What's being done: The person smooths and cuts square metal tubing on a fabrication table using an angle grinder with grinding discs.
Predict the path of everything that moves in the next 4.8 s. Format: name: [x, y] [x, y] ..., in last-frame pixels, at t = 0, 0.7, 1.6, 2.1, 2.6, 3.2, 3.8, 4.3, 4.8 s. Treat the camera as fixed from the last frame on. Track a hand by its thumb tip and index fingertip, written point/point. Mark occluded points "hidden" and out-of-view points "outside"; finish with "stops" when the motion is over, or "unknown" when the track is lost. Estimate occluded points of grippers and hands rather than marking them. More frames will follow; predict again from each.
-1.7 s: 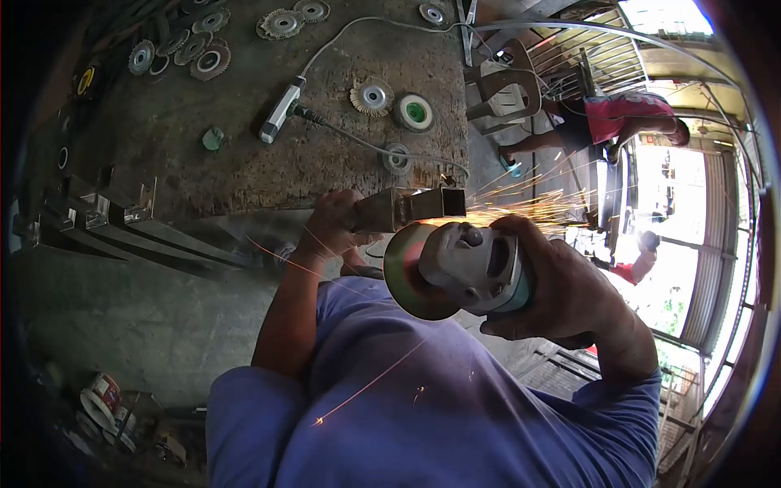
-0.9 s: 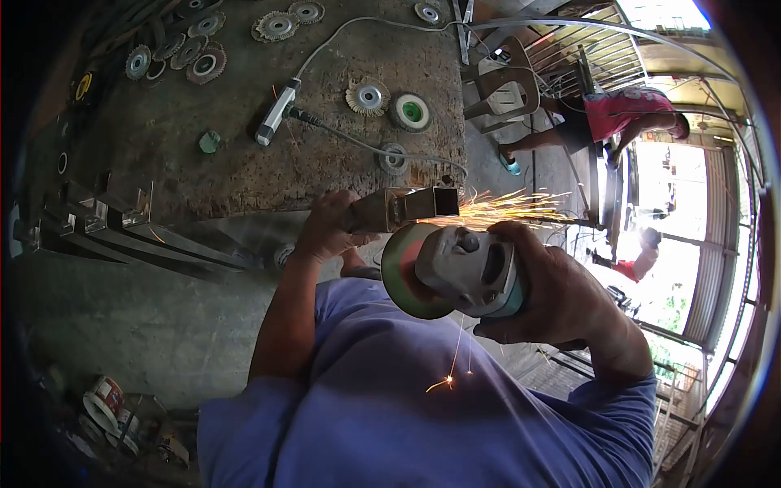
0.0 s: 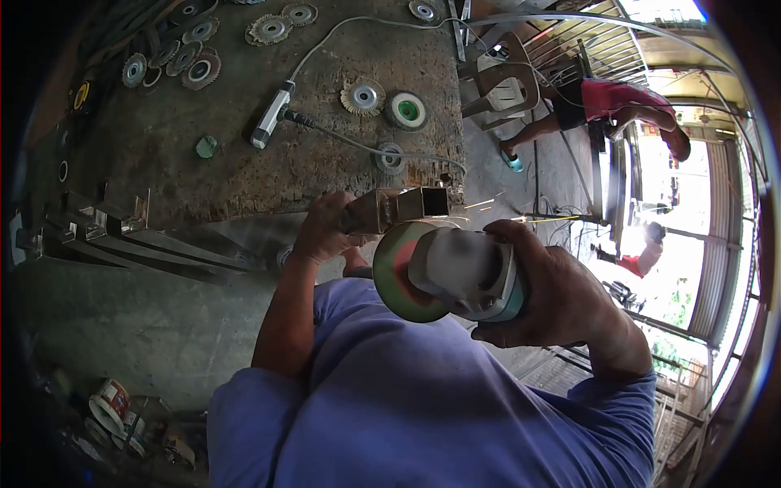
green and grey angle grinder: [466, 273] [477, 268] [498, 211] [488, 208] [486, 208] [487, 202] [486, 200] [506, 200] [534, 230]
square metal tube with bracket: [389, 209] [381, 212] [369, 206] [364, 200] [366, 198] [367, 199] [367, 195] [364, 204] [344, 196]
left hand: [368, 238]/[353, 203] [370, 241]/[356, 205] [374, 247]/[359, 202] [368, 244]/[359, 204] [364, 243]/[357, 204] [365, 239]/[361, 204] [362, 243]/[357, 205] [372, 242]/[366, 216] [364, 241]/[357, 230]
right hand: [486, 340]/[493, 228] [505, 326]/[502, 227] [542, 234]/[498, 161] [536, 226]/[482, 157] [531, 223]/[479, 153] [533, 226]/[483, 159] [535, 220]/[480, 153] [551, 218]/[504, 151] [538, 231]/[539, 193]

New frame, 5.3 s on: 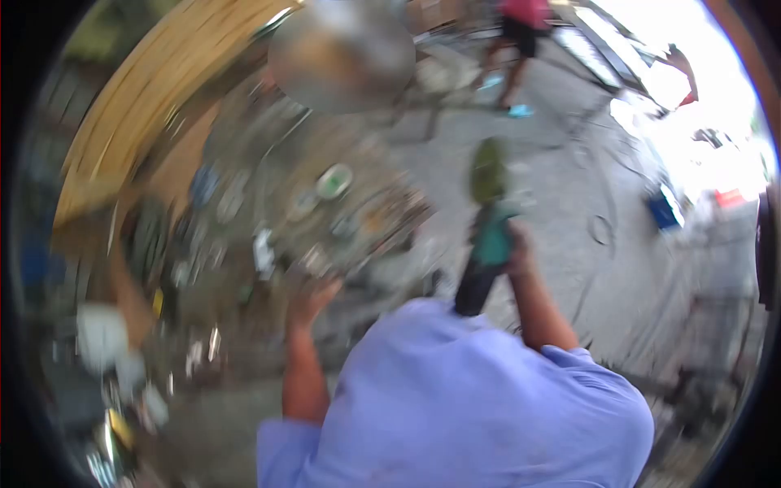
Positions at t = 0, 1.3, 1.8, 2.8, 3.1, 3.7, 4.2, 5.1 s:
green and grey angle grinder: [493, 232] [511, 206] [513, 201] [517, 242] [547, 246] [546, 240] [492, 220] [383, 245]
square metal tube with bracket: [317, 266] [344, 255] [331, 256] [343, 250] [348, 242] [351, 252] [347, 230] [347, 230]
left hand: [329, 293]/[335, 285] [374, 265]/[358, 244] [361, 269]/[348, 260] [368, 268]/[356, 252] [376, 260]/[371, 252] [373, 260]/[364, 260] [449, 321]/[435, 294] [418, 258]/[452, 249]
right hand: [510, 221]/[481, 212] [538, 195]/[495, 185] [540, 189]/[499, 180] [540, 230]/[502, 216] [570, 235]/[533, 223] [555, 242]/[535, 214] [485, 249]/[487, 183] [401, 276]/[375, 210]

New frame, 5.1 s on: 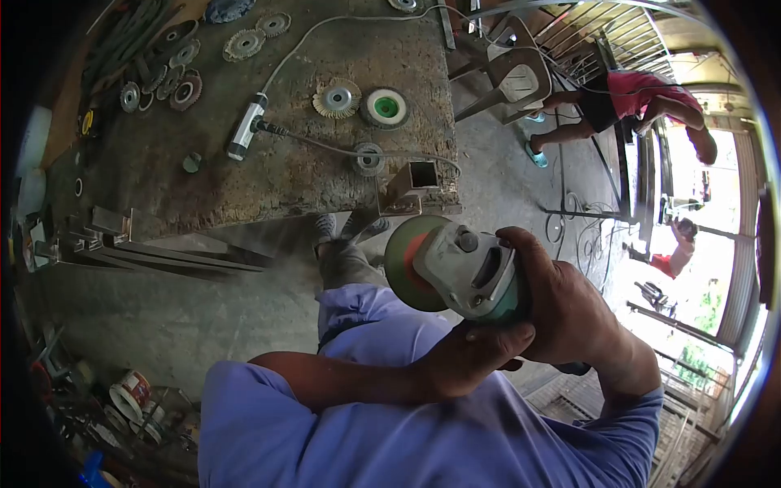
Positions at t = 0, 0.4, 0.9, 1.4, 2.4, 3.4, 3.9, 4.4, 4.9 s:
green and grey angle grinder: [476, 278] [468, 263] [453, 259] [460, 256] [445, 261] [449, 260] stops
left hand: [520, 332]/[537, 329] [517, 322]/[528, 338] [506, 325]/[528, 322] [517, 318]/[532, 332] [503, 330]/[523, 328] [509, 332]/[524, 330] [509, 313]/[525, 329] [512, 325]/[527, 328] [507, 334]/[523, 331]
right hand: [490, 338]/[505, 237] [487, 324]/[496, 224] [471, 311]/[481, 212] [483, 316]/[491, 210] [459, 321]/[472, 212] [460, 320]/[477, 212] [470, 315]/[482, 210] [468, 310]/[472, 207] [464, 310]/[472, 211]

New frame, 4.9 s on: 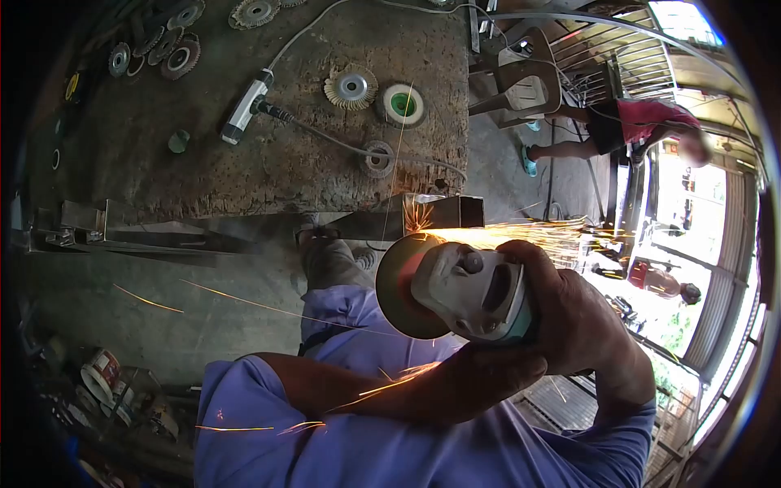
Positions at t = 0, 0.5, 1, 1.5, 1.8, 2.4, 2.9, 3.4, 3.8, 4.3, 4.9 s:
green and grey angle grinder: [476, 293] [471, 295] [471, 300] [479, 296] [482, 296] [482, 297] [486, 297] [484, 299] [484, 298] [482, 298] [517, 303]
left hand: [527, 376]/[536, 370] [525, 362]/[536, 355] [524, 373]/[536, 369] [534, 374]/[532, 377] [532, 374]/[540, 370] [530, 372]/[541, 364] [530, 372]/[538, 366] [531, 374]/[541, 365] [529, 373]/[537, 369] [530, 373]/[541, 365] [545, 359]/[535, 371]
right hand: [491, 354]/[510, 254] [488, 349]/[506, 256] [482, 360]/[506, 263] [485, 356]/[516, 259] [488, 358]/[520, 259] [492, 361]/[521, 262] [495, 353]/[525, 261] [491, 355]/[523, 263] [491, 355]/[521, 260] [489, 352]/[519, 259] [513, 351]/[549, 281]

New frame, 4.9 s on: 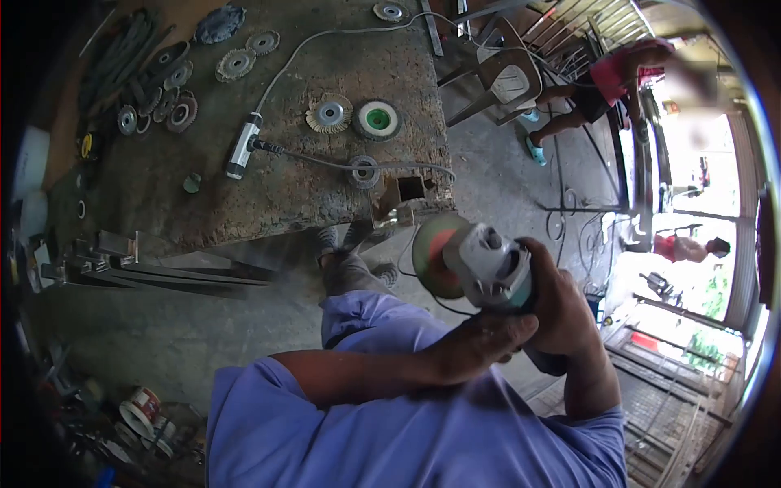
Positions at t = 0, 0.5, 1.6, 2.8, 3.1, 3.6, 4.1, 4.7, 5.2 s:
green and grey angle grinder: [492, 271] [503, 238] [486, 230] [488, 228] [492, 227] [487, 229] [482, 226] [479, 225] [484, 218]
left hand: [529, 322]/[531, 341] [531, 266]/[546, 272] [505, 253]/[533, 262] [507, 248]/[537, 267] [517, 248]/[540, 266] [501, 245]/[541, 266] [485, 232]/[546, 259] [486, 236]/[550, 259] [495, 233]/[544, 253]
right hand: [496, 319]/[521, 244] [510, 271]/[537, 224] [497, 265]/[520, 218] [500, 261]/[520, 218] [504, 258]/[524, 217] [506, 261]/[523, 219] [514, 264]/[526, 214] [510, 254]/[520, 207] [510, 249]/[521, 204]

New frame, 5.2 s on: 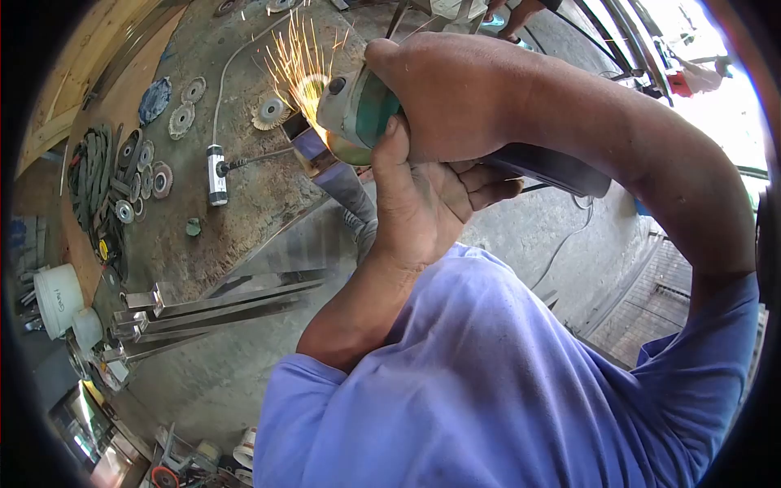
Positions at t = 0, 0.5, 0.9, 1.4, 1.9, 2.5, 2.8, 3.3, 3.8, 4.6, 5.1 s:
green and grey angle grinder: [364, 110] [381, 112] [376, 118] [373, 117] [368, 117] [403, 129] [408, 156] [395, 163] [392, 162] [395, 171] [381, 170]
left hand: [369, 116]/[487, 115] [386, 118]/[494, 126] [377, 125]/[498, 125] [383, 117]/[496, 120] [368, 125]/[500, 128] [427, 138]/[519, 142] [473, 178]/[507, 169] [465, 187]/[505, 180] [465, 184]/[505, 180] [477, 202]/[524, 206] [469, 201]/[515, 202]
right hand: [411, 125]/[402, 74] [433, 134]/[424, 82] [433, 145]/[421, 88] [423, 137]/[408, 81] [423, 137]/[409, 79] [441, 162]/[431, 87] [449, 209]/[425, 105] [441, 213]/[401, 116] [440, 214]/[403, 114] [427, 221]/[396, 119] [412, 219]/[386, 117]

